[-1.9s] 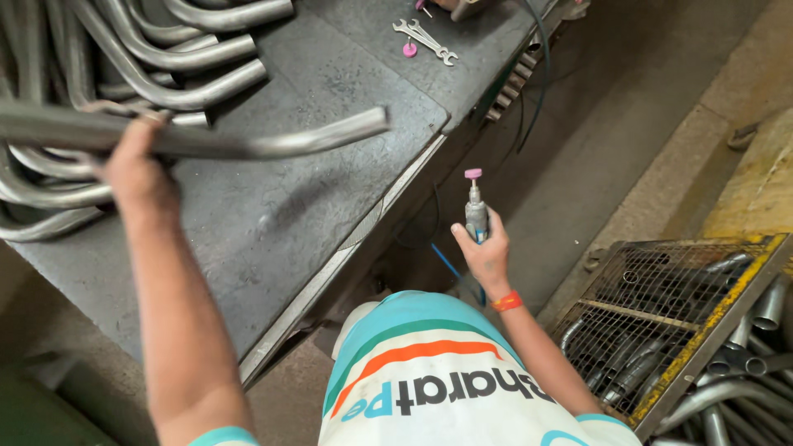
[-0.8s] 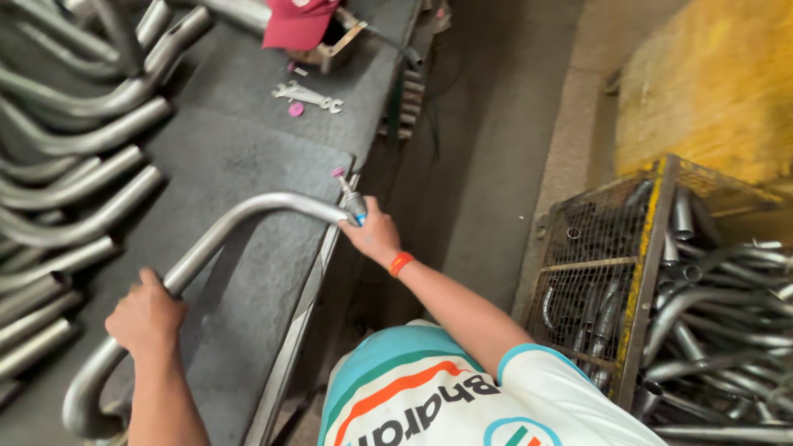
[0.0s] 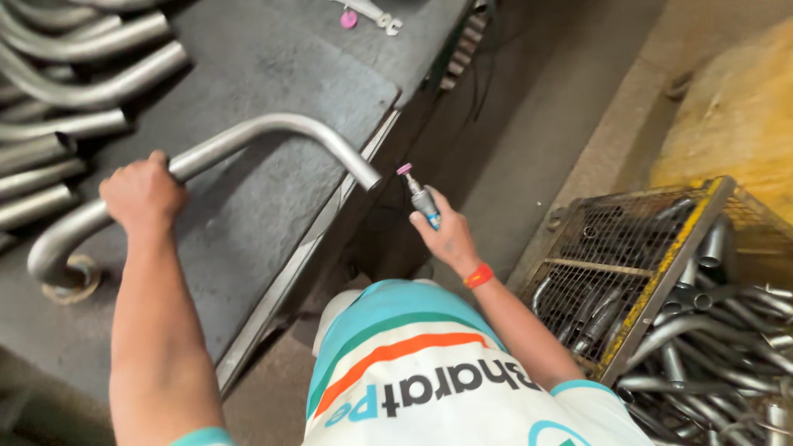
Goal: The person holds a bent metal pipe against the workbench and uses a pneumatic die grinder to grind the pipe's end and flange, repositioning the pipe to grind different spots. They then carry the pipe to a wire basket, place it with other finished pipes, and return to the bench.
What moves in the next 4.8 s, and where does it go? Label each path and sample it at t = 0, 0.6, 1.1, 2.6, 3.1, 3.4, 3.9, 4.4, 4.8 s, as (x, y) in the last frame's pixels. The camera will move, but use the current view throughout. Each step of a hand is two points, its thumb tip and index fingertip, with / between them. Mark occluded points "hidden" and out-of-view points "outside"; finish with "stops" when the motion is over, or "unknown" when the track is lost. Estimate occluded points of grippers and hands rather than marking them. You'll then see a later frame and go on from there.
pneumatic die grinder with pink stone: (424, 202) (403, 223) (400, 214) (396, 215) (396, 212) (398, 209) (399, 210) (398, 212) (400, 230)
right hand: (414, 216)/(428, 187) (401, 233)/(406, 200) (397, 223)/(400, 191) (394, 220)/(397, 194) (395, 221)/(398, 196) (395, 219)/(398, 193) (396, 219)/(400, 192) (396, 222)/(399, 196) (397, 241)/(400, 209)

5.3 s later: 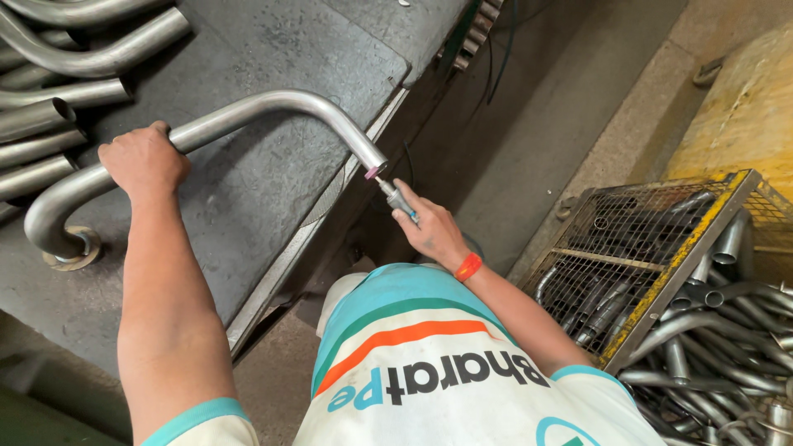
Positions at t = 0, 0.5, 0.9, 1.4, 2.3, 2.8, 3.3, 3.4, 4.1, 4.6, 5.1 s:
bent steel pipe with flange: (190, 136) (189, 136) (189, 137) (188, 134) (188, 137) (190, 137) (190, 138) (192, 139) (195, 151) (230, 188) (385, 193)
pneumatic die grinder with pink stone: (398, 202) (402, 201) (399, 203) (398, 202) (395, 206) (398, 205) (418, 193) (431, 188) (312, 31) stops
left hand: (163, 155)/(165, 144) (162, 154)/(165, 143) (162, 155)/(165, 144) (161, 150)/(165, 140) (163, 155)/(166, 143) (164, 154)/(166, 143) (166, 155)/(168, 145) (167, 156)/(169, 148) (171, 164)/(171, 163) (217, 194)/(209, 184) (362, 178)/(371, 159)
right hand: (397, 212)/(398, 177) (400, 207)/(402, 182) (397, 213)/(399, 180) (396, 209)/(398, 183) (396, 216)/(397, 185) (398, 212)/(400, 187) (415, 200)/(419, 175) (423, 193)/(436, 167) (341, 130)/(366, 82) (380, 218)/(395, 195) (485, 294)/(484, 284)

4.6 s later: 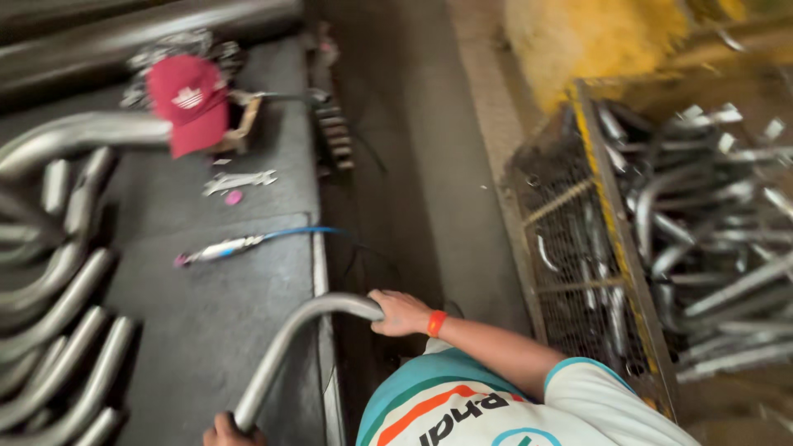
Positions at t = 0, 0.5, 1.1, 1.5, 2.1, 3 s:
bent steel pipe with flange: (248, 409) (361, 308) (623, 239) (758, 238) (747, 196) hidden
left hand: (242, 423)/(230, 420) (339, 310)/(333, 292) (610, 229)/(640, 222) (741, 231)/outside (516, 251)/(531, 234) (342, 330)/(325, 315)
right hand: (375, 327)/(373, 300) (496, 311)/(491, 304) (614, 379)/(619, 374) (665, 354)/(691, 363) (703, 307)/(729, 306) (413, 241)/(406, 222)

